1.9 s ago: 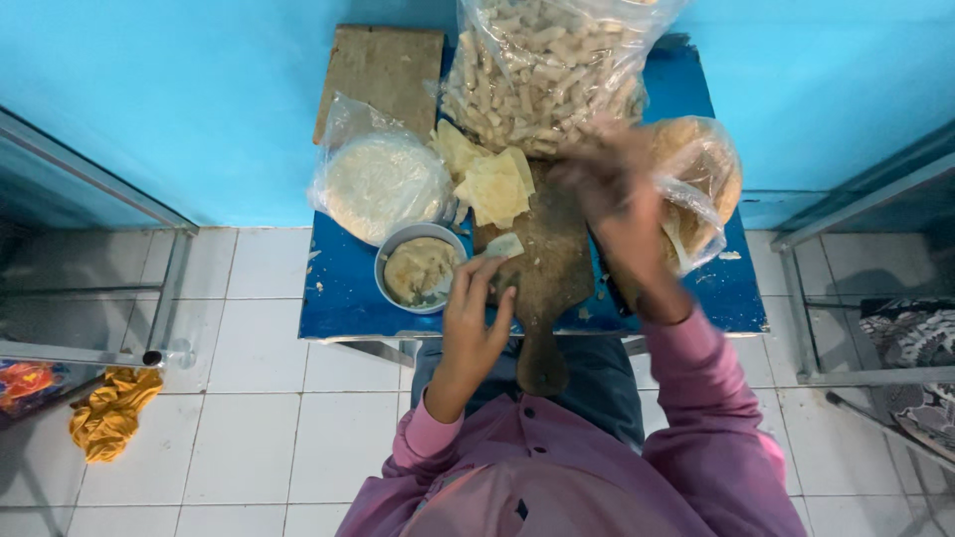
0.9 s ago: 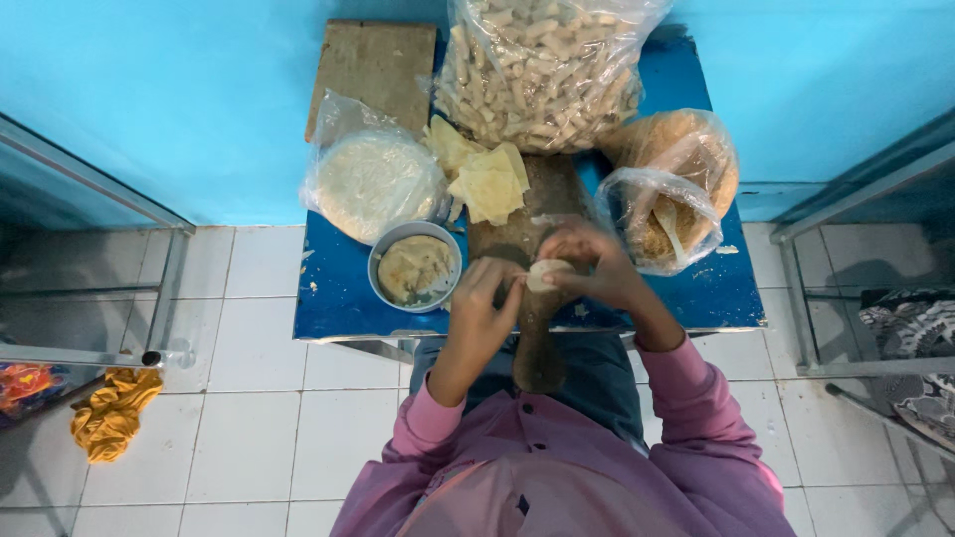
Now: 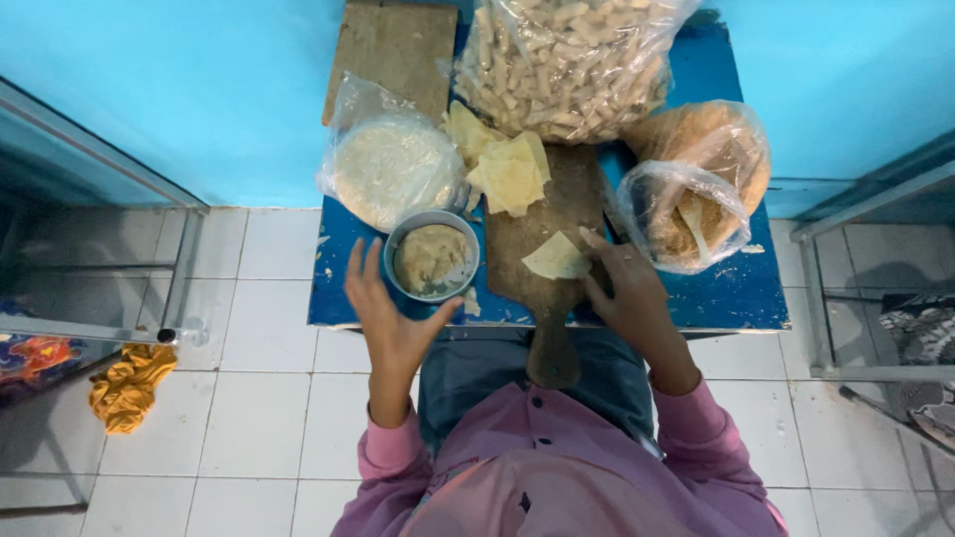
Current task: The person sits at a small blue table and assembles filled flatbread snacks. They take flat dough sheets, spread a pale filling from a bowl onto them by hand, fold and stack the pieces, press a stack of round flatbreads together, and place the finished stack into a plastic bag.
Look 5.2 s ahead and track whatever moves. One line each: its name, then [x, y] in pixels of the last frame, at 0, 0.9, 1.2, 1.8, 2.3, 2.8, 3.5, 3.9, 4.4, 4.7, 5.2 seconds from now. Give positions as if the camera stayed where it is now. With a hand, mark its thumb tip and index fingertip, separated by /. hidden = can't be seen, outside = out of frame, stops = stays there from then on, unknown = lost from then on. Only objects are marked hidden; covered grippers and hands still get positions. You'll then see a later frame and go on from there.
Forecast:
pale plastic spoon: [694, 224] [694, 224] [694, 224] [694, 224] [690, 236] [704, 219] [710, 225] [726, 235] [592, 279] [582, 287] [713, 227]
bowl of pale paste: [433, 255] [457, 264] [436, 256] stops
left hand: [455, 297]/[378, 246] [475, 305]/[443, 254] [466, 293]/[397, 239] [539, 280]/[533, 254] [545, 268]/[539, 257] [551, 257]/[545, 251] [538, 280]/[535, 274] [535, 285]/[531, 273] [537, 284]/[531, 260] [541, 280]/[535, 260] [546, 278]/[545, 262]
right hand: [586, 276]/[587, 231] [494, 285]/[472, 271] [557, 260]/[530, 249] [593, 267]/[576, 239] [679, 239]/[690, 235] [715, 234]/[728, 221] [727, 226]/[744, 214] [758, 242]/[780, 234] [629, 282]/[636, 275] [605, 313]/[608, 310] [719, 247]/[732, 226]

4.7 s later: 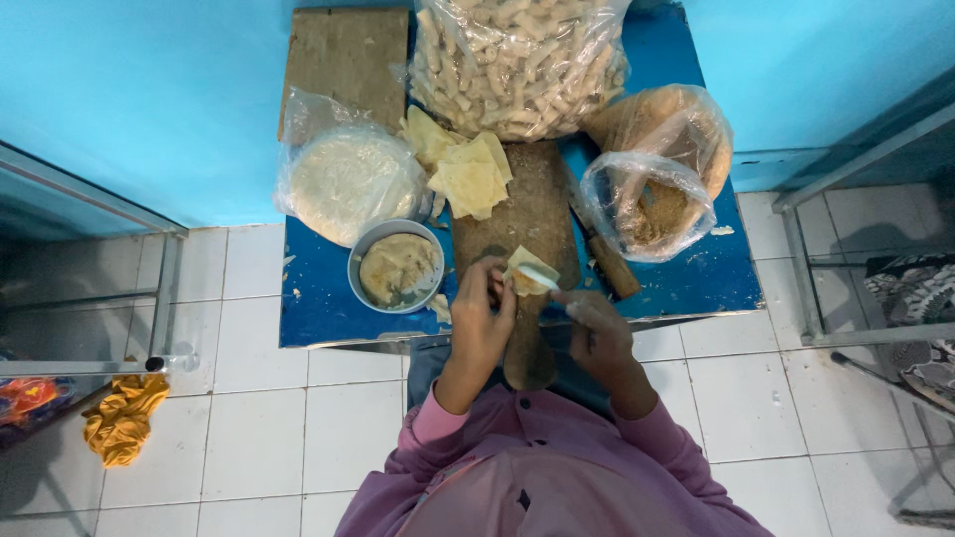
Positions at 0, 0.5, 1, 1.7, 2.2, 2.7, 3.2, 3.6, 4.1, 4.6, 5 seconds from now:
pale plastic spoon: [551, 285] [675, 214] [656, 210] stops
left hand: [509, 282]/[500, 262] [513, 280]/[509, 263] [511, 282]/[507, 265] [503, 285]/[511, 271] [506, 287]/[509, 275] [514, 292]/[519, 281] [515, 291]/[523, 274] [514, 289]/[519, 273] [516, 290]/[519, 277] [516, 285]/[521, 276] [513, 275]/[515, 271]
right hand: [575, 309]/[576, 307] [682, 233]/[691, 211] [537, 307]/[530, 283] [539, 309]/[534, 288] [535, 311]/[526, 284] [563, 281]/[576, 264] [540, 276]/[562, 244] [530, 284]/[537, 254] [537, 297]/[533, 263] [536, 283]/[539, 240] [530, 272]/[530, 236]

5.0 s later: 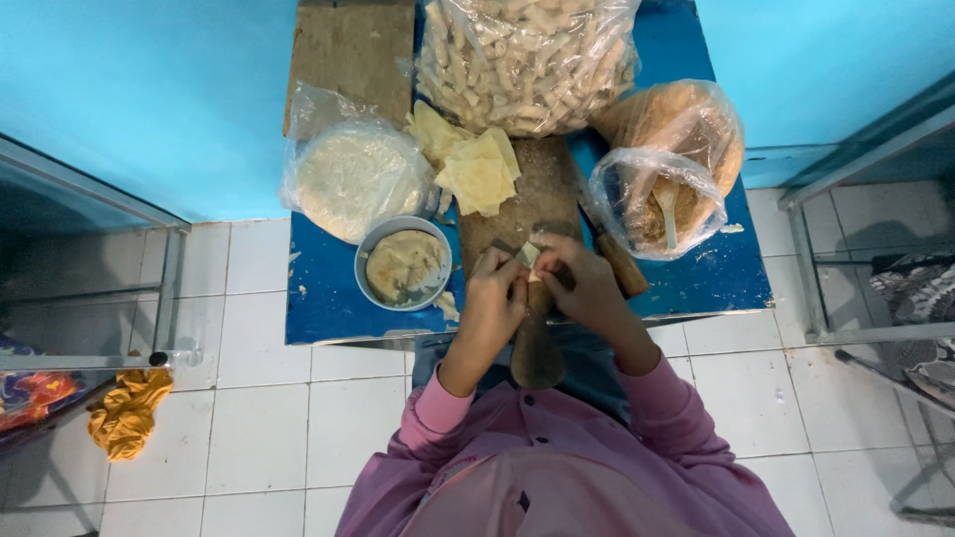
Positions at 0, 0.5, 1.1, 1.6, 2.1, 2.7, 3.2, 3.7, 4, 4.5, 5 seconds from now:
small triangular dough sheet: [530, 257] [528, 255] [531, 252] [530, 254] [528, 241] [526, 236] [550, 265] hidden hidden hidden hidden
small triangular dough sheet: hidden hidden hidden hidden hidden hidden hidden hidden hidden [496, 209] [505, 275]
small triangular dough sheet: hidden hidden hidden hidden hidden hidden hidden hidden hidden [498, 202] [509, 271]
left hand: [521, 276]/[523, 272] [522, 282]/[526, 271] [518, 271]/[524, 263] [516, 262]/[520, 258] [519, 263]/[520, 257] [518, 251]/[512, 213] [536, 267]/[509, 225] [535, 270]/[513, 234] [537, 269]/[516, 238] [517, 270]/[510, 251] [512, 270]/[505, 252]
right hand: [539, 272]/[539, 236] [541, 277]/[538, 239] [541, 268]/[529, 229] [542, 278]/[534, 261] [538, 264]/[533, 231] [535, 241]/[534, 204] [558, 276]/[537, 213] [583, 73]/[599, 30] [482, 191]/[457, 154] [511, 197]/[487, 147] [530, 282]/[538, 235]

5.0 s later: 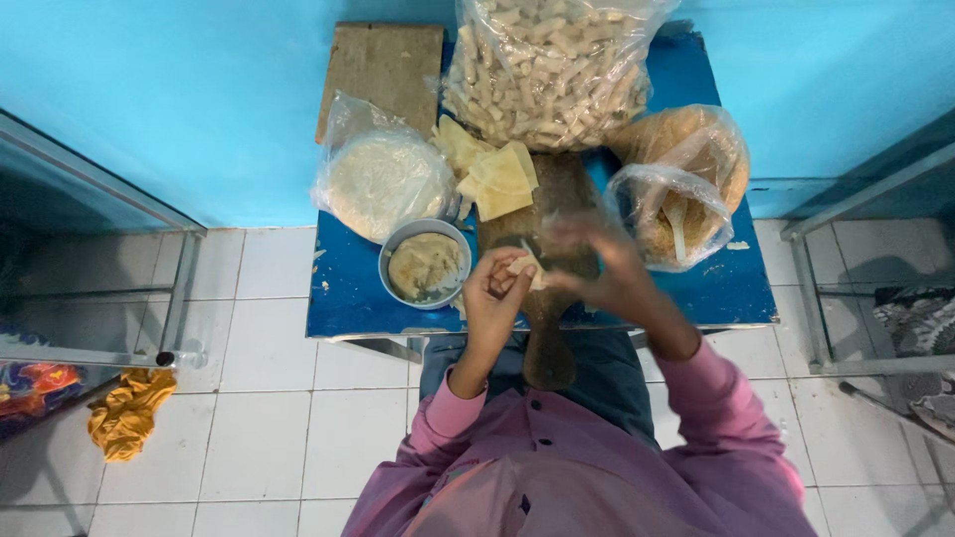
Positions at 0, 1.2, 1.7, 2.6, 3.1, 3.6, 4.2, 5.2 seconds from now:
small triangular dough sheet: [527, 270] [500, 281] [549, 269] [549, 260] stops
small triangular dough sheet: [530, 268] [531, 232] [545, 237] stops
left hand: [530, 271]/[523, 255] [489, 284]/[480, 260] [532, 264]/[531, 239] [527, 271]/[518, 244] [527, 266]/[508, 232] [532, 279]/[519, 251] stops
right hand: [548, 281]/[558, 235] [544, 253]/[547, 241] [560, 263]/[562, 220] [531, 221]/[529, 191] [466, 281]/[464, 271] [511, 249]/[491, 236] [564, 260]/[546, 242] [493, 260]/[481, 244]

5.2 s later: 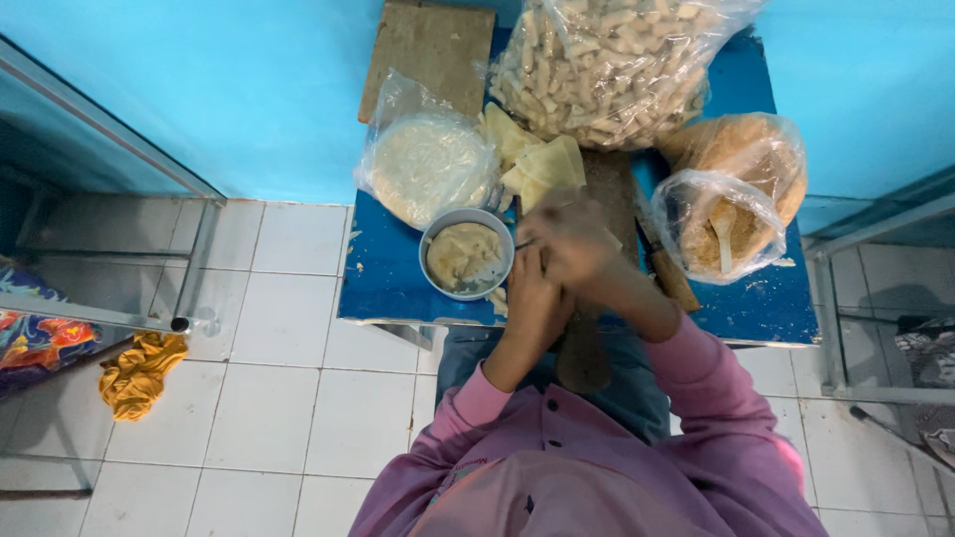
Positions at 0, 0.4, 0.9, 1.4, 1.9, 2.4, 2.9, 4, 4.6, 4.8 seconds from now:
small triangular dough sheet: [588, 261] [588, 261] [588, 261] [588, 261] [588, 261] [614, 270] [580, 293] stops
pale plastic spoon: [724, 234] [724, 234] [724, 234] [733, 236] [754, 235] [768, 236] [765, 249] [612, 297] [769, 255] [736, 229]
left hand: [573, 275]/[562, 245] [576, 271]/[566, 246] [577, 270]/[567, 246] [581, 266]/[571, 247] [578, 261]/[572, 240] [615, 262]/[612, 249] [574, 289]/[568, 269] [562, 291]/[554, 266] [566, 293]/[562, 270] [562, 295]/[571, 277]
right hand: [540, 257]/[529, 239] [611, 242]/[591, 217] [611, 242]/[596, 218] [733, 249]/[767, 232] [760, 241]/[772, 230] [769, 245]/[790, 238] [785, 251]/[800, 247] [642, 306]/[653, 296] [766, 266]/[791, 261] [717, 264]/[762, 226]

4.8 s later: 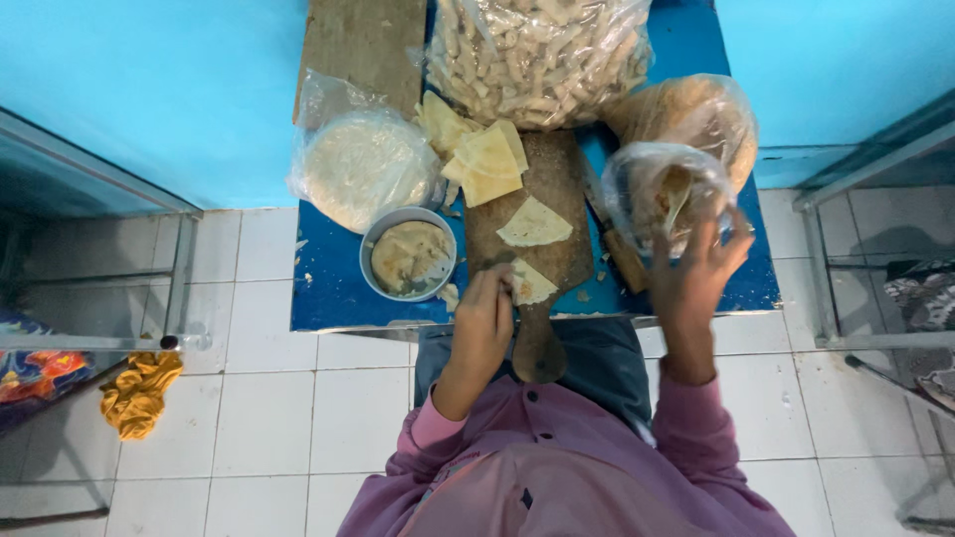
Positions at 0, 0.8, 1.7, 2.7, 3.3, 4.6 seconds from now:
small triangular dough sheet: [531, 283] [520, 275] [518, 269] [514, 266] [507, 259] hidden
left hand: [502, 287]/[509, 269] [507, 296]/[512, 281] [512, 296]/[515, 281] [509, 286]/[511, 279] [504, 270]/[505, 264] [531, 244]/[511, 217]
right hand: [659, 240]/[696, 198] [527, 290]/[542, 256] [529, 304]/[531, 255] [526, 283]/[521, 238] [518, 278]/[512, 249] [665, 155]/[741, 67]

